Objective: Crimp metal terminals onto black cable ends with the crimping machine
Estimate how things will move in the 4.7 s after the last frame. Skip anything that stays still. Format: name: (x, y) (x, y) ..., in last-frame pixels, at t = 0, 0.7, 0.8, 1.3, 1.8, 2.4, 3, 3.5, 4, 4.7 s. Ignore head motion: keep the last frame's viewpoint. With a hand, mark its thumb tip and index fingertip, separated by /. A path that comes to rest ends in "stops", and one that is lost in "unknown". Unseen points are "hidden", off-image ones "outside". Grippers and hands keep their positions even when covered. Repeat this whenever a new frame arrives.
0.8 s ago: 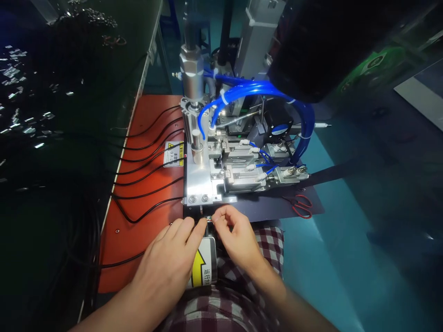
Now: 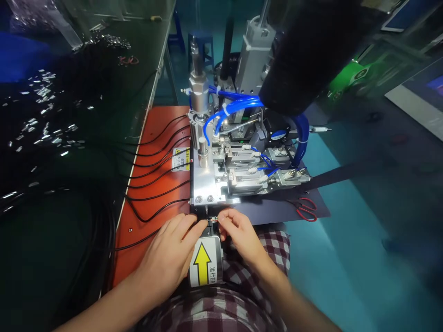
black cable with stripped end: (134, 244) (136, 243) (136, 242) (135, 244) (136, 244) (138, 242) (138, 243) (122, 251) (128, 229) (130, 223)
left hand: (193, 236)/(205, 222) (197, 232)/(209, 220) (197, 232)/(210, 220) (195, 233)/(209, 220) (192, 234)/(206, 220) (192, 233)/(207, 219) (194, 235)/(208, 220) (175, 247)/(189, 222) (161, 252)/(166, 227) (155, 252)/(166, 227)
right hand: (217, 215)/(219, 223) (220, 211)/(219, 220) (223, 210)/(220, 217) (217, 213)/(218, 222) (218, 218)/(220, 223) (218, 217)/(220, 225) (217, 212)/(219, 220) (215, 216)/(218, 223) (216, 216)/(218, 223) (232, 214)/(227, 222)

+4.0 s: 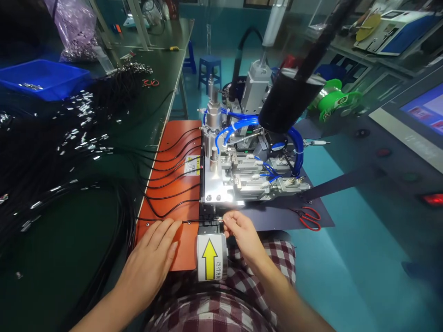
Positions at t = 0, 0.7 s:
right hand: (223, 214)/(225, 222) (237, 214)/(232, 222)

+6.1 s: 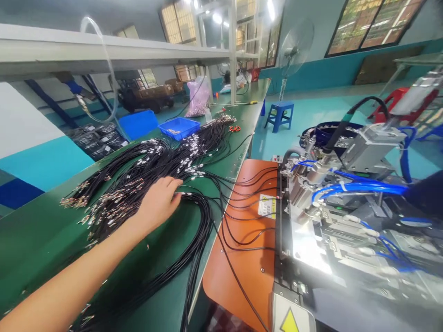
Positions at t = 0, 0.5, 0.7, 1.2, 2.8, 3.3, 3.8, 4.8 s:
black cable with stripped end: hidden hidden outside (323, 323) hidden hidden (307, 325) (318, 324)
left hand: (185, 201)/(190, 196) outside outside (321, 322)/(324, 318) unknown

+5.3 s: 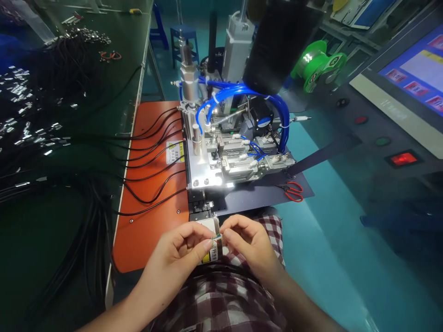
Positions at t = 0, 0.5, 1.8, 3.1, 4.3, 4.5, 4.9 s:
black cable with stripped end: (215, 239) (216, 241) (220, 254) (218, 257) (211, 247) (210, 244) (208, 245)
left hand: (216, 240)/(215, 243) (218, 244)/(218, 245) (221, 257)/(218, 260) (218, 258)/(217, 261) (214, 249)/(210, 254) (213, 248)/(209, 252) (212, 246)/(209, 251)
right hand: (222, 230)/(222, 234) (221, 236)/(222, 240) (225, 250)/(225, 254) (223, 252)/(224, 257) (217, 245)/(220, 254) (217, 241)/(218, 248) (218, 245)/(212, 243)

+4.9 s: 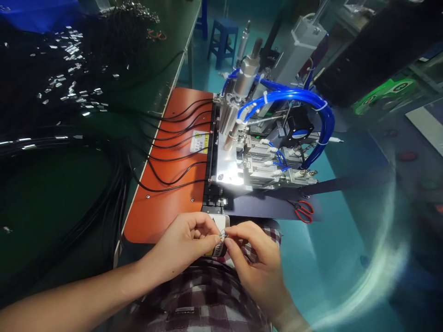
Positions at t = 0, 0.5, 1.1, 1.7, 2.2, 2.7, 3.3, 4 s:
left hand: (225, 239)/(221, 243) (226, 241)/(222, 245) (224, 244)/(222, 249) (223, 241)/(220, 246) (231, 235)/(227, 235) (232, 232)/(223, 238) (228, 225)/(219, 234) (227, 226)/(218, 235)
right hand: (229, 240)/(225, 237) (230, 242)/(228, 248) (232, 240)/(229, 245) (229, 240)/(228, 245) (226, 232)/(228, 241) (235, 234)/(236, 243) (229, 234)/(228, 237) (226, 231)/(228, 235)

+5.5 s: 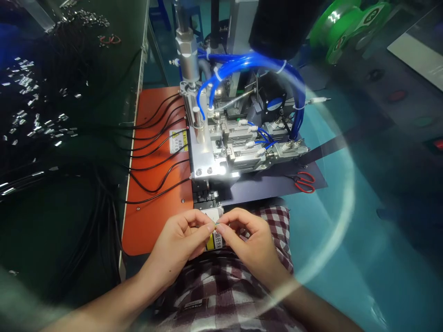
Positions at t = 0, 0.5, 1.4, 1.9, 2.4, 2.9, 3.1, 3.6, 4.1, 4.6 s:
black cable with stripped end: (215, 225) (217, 225) (214, 193) stops
left hand: (216, 223)/(211, 232) (220, 227)/(217, 230) (197, 202)/(211, 195) (196, 202)/(213, 193) (199, 201)/(213, 192) (199, 201)/(213, 192) (199, 202)/(213, 193) (199, 204)/(213, 193) (199, 201)/(213, 195) (200, 201)/(212, 197)
right hand: (219, 225)/(219, 229) (222, 221)/(225, 230) (221, 190)/(223, 196) (220, 190)/(222, 196) (219, 190)/(222, 196) (219, 189)/(222, 196) (219, 190)/(222, 197) (220, 191)/(222, 197) (221, 188)/(221, 192) (221, 189)/(223, 195)

